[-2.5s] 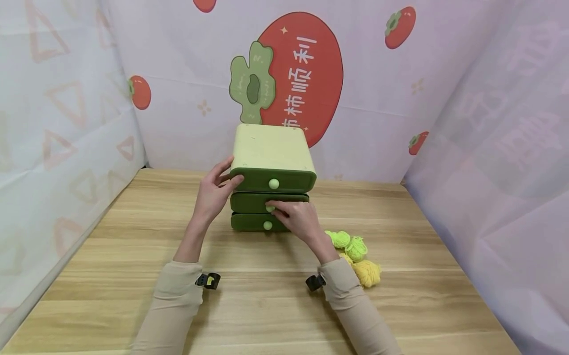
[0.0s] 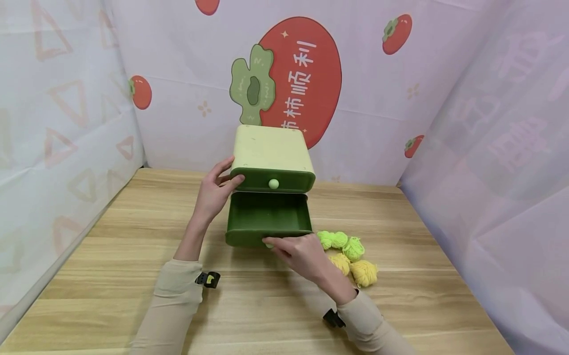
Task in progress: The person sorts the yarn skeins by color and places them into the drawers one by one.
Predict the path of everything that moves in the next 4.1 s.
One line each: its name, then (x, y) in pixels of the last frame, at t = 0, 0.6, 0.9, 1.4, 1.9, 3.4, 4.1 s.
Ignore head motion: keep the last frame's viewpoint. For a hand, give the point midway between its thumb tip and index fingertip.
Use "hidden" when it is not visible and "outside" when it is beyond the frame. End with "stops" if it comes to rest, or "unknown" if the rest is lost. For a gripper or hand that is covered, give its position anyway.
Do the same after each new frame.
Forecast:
right hand: (266, 247) (268, 251) (272, 248) (284, 239) (301, 231) (328, 228) (328, 237)

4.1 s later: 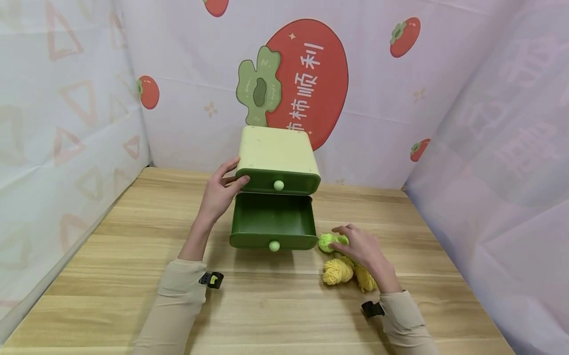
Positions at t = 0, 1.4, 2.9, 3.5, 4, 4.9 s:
long neon green yarn skein: (333, 243) (334, 236) (305, 213) (276, 215) (263, 218) (258, 226)
right hand: (332, 240) (333, 235) (306, 215) (275, 216) (261, 220) (272, 216)

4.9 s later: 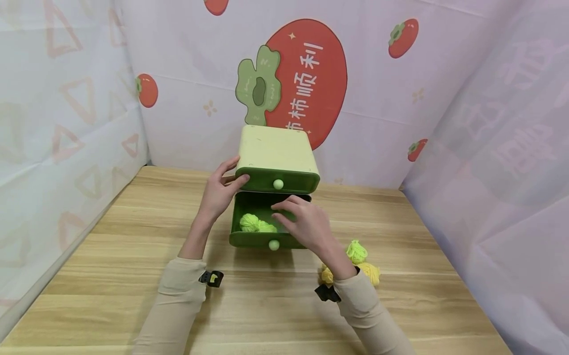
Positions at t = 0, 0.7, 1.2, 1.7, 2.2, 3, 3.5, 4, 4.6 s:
right hand: (272, 214) (300, 215) (317, 216) (335, 224) (345, 233) (353, 243) (352, 250) stops

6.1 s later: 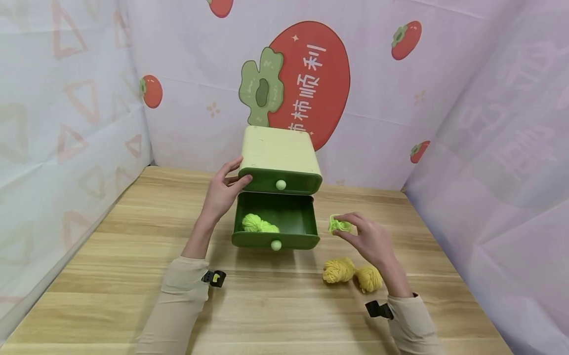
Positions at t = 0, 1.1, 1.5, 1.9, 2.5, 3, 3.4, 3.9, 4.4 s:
small round neon green yarn skein: (340, 226) (305, 220) (301, 219) (297, 226) stops
right hand: (335, 228) (300, 223) (296, 221) (298, 222) (290, 240) (277, 252) (274, 250) (274, 248) (274, 241)

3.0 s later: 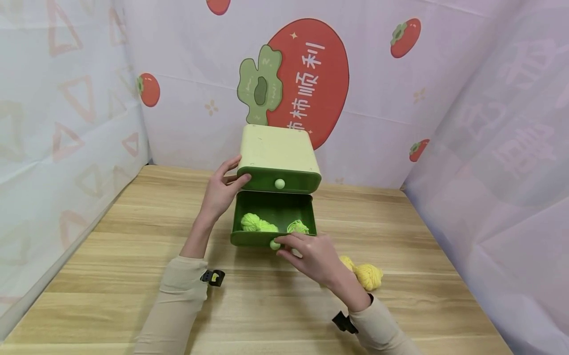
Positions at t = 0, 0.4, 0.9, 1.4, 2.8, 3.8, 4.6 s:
green middle drawer with round knob: (274, 222) (274, 222) (274, 220) (273, 218) (274, 207) (274, 201) (275, 201)
right hand: (276, 251) (273, 249) (273, 247) (272, 240) (273, 215) (274, 205) (272, 221)

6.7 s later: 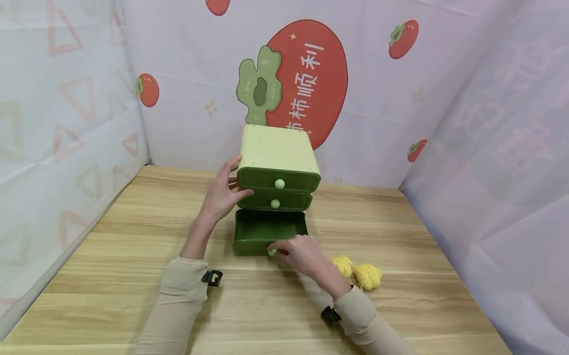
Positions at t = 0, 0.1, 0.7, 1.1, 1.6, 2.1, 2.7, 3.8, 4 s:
right hand: (270, 253) (270, 256) (266, 267) (268, 269) (295, 257) (318, 253) (330, 257) (335, 272) (335, 273)

